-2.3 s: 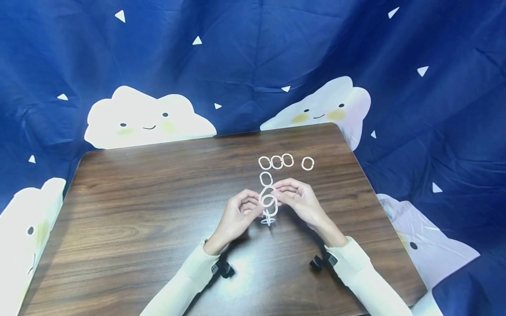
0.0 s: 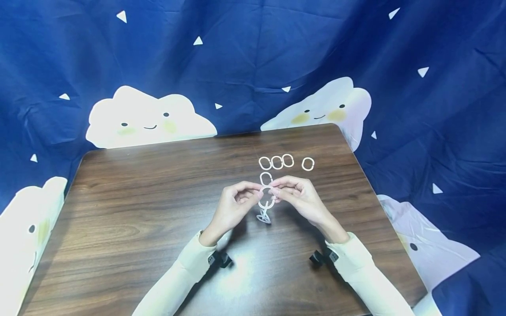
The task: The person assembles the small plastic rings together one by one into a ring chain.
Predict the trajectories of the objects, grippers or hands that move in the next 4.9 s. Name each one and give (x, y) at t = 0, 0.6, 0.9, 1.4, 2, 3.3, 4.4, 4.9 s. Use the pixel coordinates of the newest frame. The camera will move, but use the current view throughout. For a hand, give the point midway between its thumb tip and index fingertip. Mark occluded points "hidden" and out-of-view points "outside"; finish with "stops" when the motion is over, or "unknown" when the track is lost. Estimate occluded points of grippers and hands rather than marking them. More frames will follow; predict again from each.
white plastic ring chain: (266, 205) (262, 205) (257, 206) (252, 206) (248, 201) stops
left hand: (268, 191) (263, 193) (260, 192) (253, 189) stops
right hand: (278, 188) (281, 181) (283, 175) (283, 173) (280, 175) (271, 180) (277, 178) (278, 180)

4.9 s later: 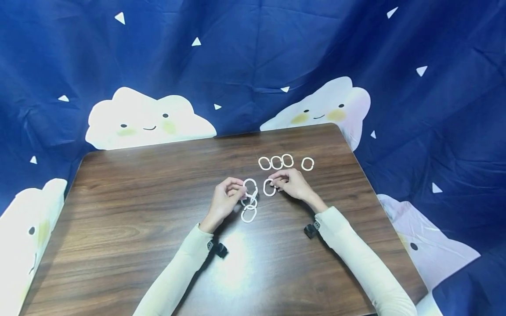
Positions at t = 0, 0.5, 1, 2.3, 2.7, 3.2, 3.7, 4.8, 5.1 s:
white plastic ring: (270, 187) (267, 179) (264, 179) (255, 182) (254, 183) (253, 183) (255, 179) (256, 182) (259, 181)
left hand: (251, 187) (252, 187) (253, 187) (253, 188) (253, 188) (254, 189) (254, 188) (256, 179) (260, 179)
right hand: (277, 180) (278, 175) (274, 174) (266, 179) (266, 179) (265, 181) (267, 175) stops

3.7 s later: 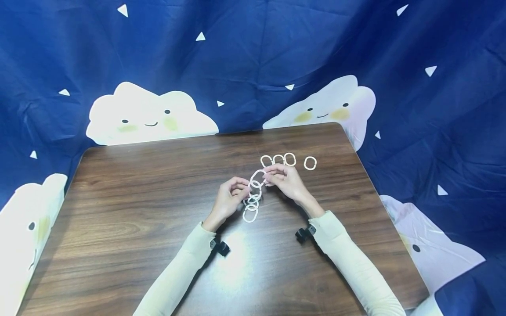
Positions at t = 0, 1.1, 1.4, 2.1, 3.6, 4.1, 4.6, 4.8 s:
left hand: (256, 187) (258, 178) (262, 178) (261, 179) (257, 181) stops
right hand: (270, 174) (270, 174) (272, 175) (282, 173) (314, 159) stops

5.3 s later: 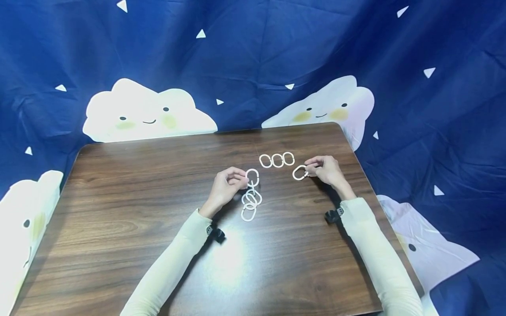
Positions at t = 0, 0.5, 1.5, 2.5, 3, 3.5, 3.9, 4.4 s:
white plastic ring: (252, 177) (252, 177) (253, 178) (255, 180) (255, 181) (254, 182) (252, 188) (252, 188)
white plastic ring: (300, 172) (293, 175) (268, 174) (259, 175) stops
right hand: (311, 166) (304, 171) (281, 170) (271, 172) (268, 174) (267, 169) stops

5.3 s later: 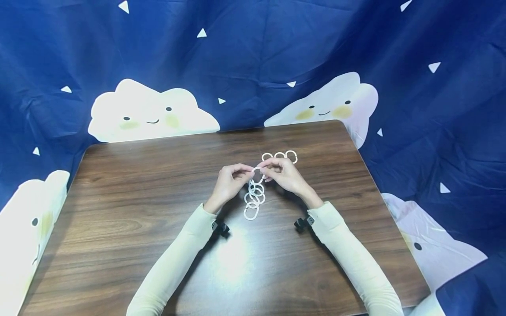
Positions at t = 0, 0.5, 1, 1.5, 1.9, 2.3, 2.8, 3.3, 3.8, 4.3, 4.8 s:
right hand: (265, 168) (276, 164) (291, 157) (296, 156) (296, 155) (295, 154) (295, 155) (296, 158) (300, 154) (302, 158) (297, 159)

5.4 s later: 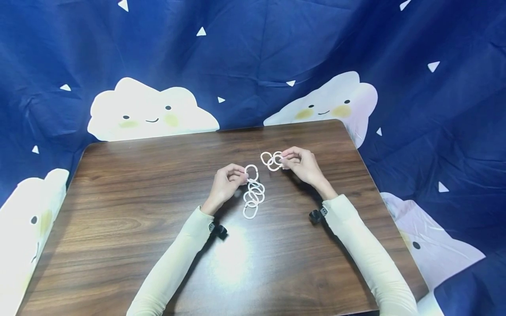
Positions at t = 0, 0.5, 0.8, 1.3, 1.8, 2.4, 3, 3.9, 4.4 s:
white plastic ring: (275, 163) (268, 165) (263, 167) (259, 169) (258, 170) (254, 173) (257, 170) (253, 173) (253, 174)
right hand: (287, 158) (279, 159) (275, 162) (270, 165) (268, 166) (265, 168) (268, 165) (263, 166) (262, 167)

